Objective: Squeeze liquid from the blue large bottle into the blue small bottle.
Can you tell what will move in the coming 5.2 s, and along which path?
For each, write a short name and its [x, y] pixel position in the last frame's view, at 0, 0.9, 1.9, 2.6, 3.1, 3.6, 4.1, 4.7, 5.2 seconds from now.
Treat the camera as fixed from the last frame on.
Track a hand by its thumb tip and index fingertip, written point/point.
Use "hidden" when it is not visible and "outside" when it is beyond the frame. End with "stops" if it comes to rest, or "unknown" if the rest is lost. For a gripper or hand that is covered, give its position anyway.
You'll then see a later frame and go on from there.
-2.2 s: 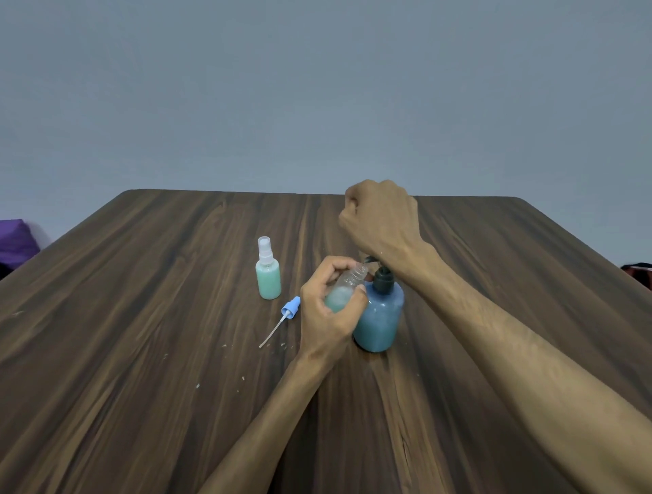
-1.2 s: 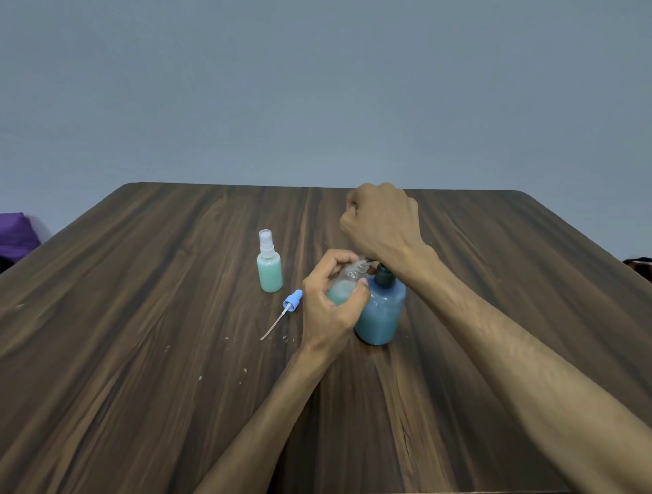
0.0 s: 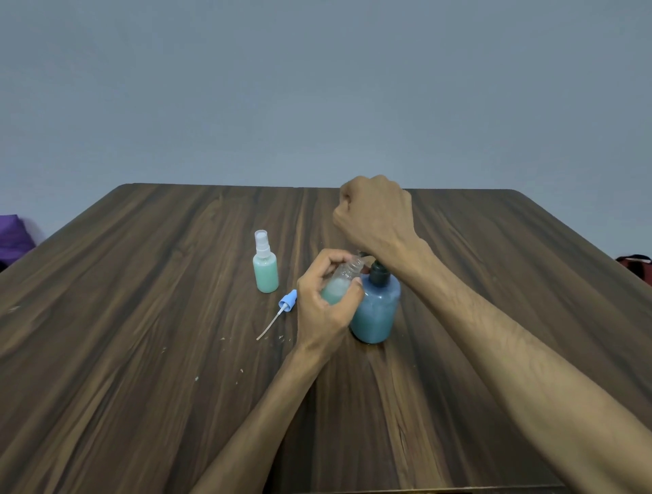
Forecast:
right hand: [357, 206]/[362, 210] [358, 206]/[362, 213] [359, 212]/[363, 218] [358, 217]/[362, 224] [360, 203]/[364, 206] [357, 217]/[361, 225] [358, 206]/[363, 210] [357, 205]/[361, 212] [358, 217]/[362, 223]

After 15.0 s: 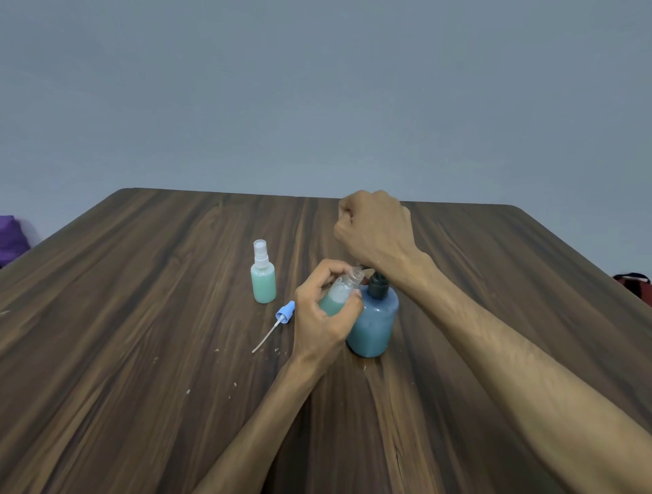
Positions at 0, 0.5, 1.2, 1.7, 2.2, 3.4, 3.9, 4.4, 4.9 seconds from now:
left hand: [352, 290]/[353, 280] [350, 287]/[355, 276] [354, 286]/[357, 271] [358, 283]/[357, 271] [359, 282]/[357, 272] [364, 278]/[358, 264] stops
right hand: [357, 222]/[359, 229] [370, 203]/[357, 215] [370, 250]/[365, 285] [368, 251]/[364, 289] [367, 251]/[364, 292] [373, 255]/[360, 281] [372, 251]/[357, 281] [375, 251]/[356, 283] [374, 253]/[361, 277]

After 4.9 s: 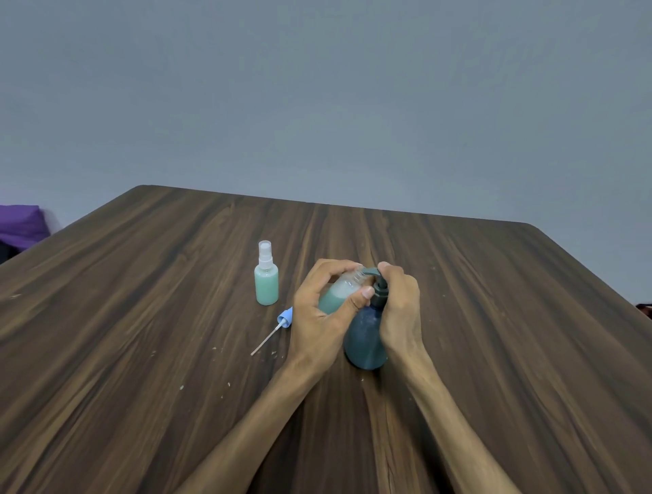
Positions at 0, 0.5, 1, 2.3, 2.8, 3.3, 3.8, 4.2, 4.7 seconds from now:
right hand: [377, 261]/[362, 285] [377, 261]/[358, 288] [378, 260]/[361, 296] [378, 258]/[359, 294] [380, 256]/[361, 294] [378, 259]/[361, 289] [381, 263]/[365, 293] [368, 247]/[365, 271] [366, 265]/[345, 276]

